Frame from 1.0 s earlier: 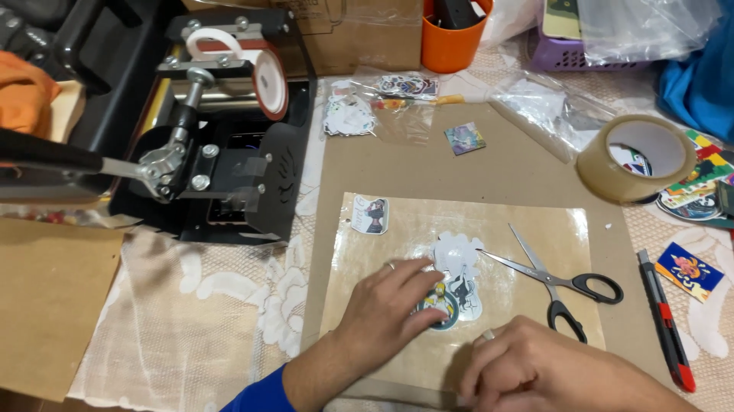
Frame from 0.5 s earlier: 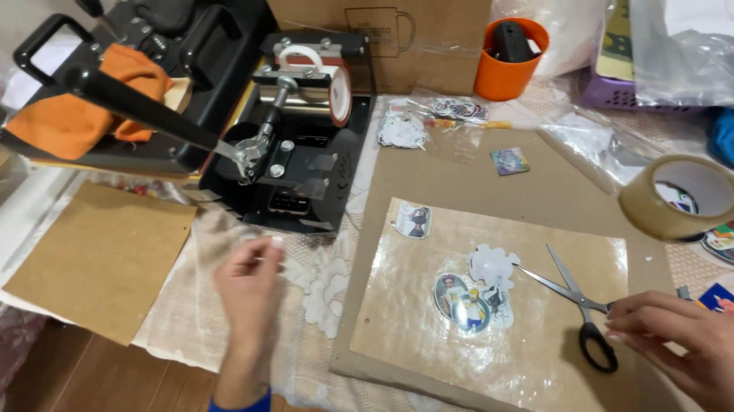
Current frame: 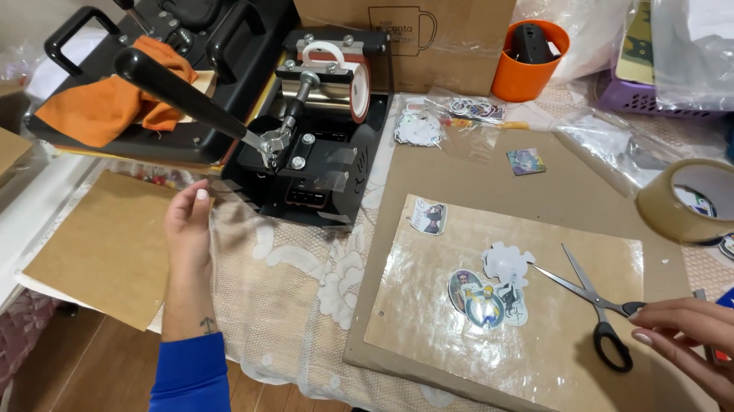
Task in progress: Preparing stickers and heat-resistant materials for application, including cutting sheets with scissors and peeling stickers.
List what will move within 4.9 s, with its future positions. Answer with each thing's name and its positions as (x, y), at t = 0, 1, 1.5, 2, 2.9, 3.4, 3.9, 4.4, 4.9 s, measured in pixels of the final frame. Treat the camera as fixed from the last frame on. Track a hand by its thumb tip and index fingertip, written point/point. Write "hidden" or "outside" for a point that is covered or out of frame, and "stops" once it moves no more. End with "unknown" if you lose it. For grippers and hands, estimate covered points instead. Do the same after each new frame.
small strip of clear tape: (341, 154) (341, 154) (340, 149) (344, 156) (569, 264) (580, 277) (583, 239) (566, 219) (571, 222)
left hand: (204, 193)/(206, 183) (310, 160)/(338, 148) (317, 145)/(340, 143) (324, 142)/(331, 157) (559, 269)/(556, 268) (580, 269)/(567, 216) (572, 241)/(569, 244) (561, 219)/(558, 220) (564, 224)/(562, 224)
right hand: (642, 334)/(631, 324) (642, 334)/(630, 325) (666, 347)/(654, 329) (662, 348)/(649, 332) (591, 306)/(598, 276) (601, 284)/(603, 291) (606, 286)/(600, 251) (620, 336)/(612, 304) (634, 312)/(614, 298)

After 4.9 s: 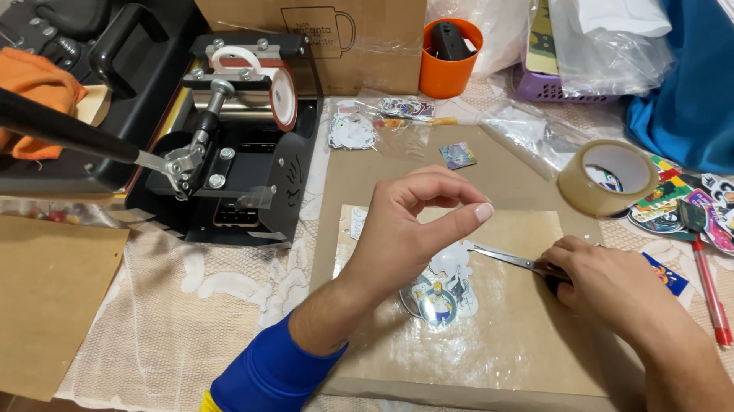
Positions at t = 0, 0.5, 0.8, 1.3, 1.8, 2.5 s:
black-handled scissors: (536, 267) (568, 227) (544, 260) (528, 288) (529, 288) (522, 285)
small strip of clear tape: (495, 207) (505, 209) (502, 201) (522, 223) (523, 225) (513, 221)
left hand: (487, 210)/(486, 209) (491, 218)/(492, 214) (491, 205)/(492, 203) (513, 222)/(518, 215) (513, 220)/(513, 219) (504, 217)/(503, 214)
right hand: (568, 285)/(550, 273) (532, 248)/(551, 238) (507, 284)/(522, 271) (493, 322)/(505, 306) (492, 320)/(506, 311) (481, 310)/(505, 309)

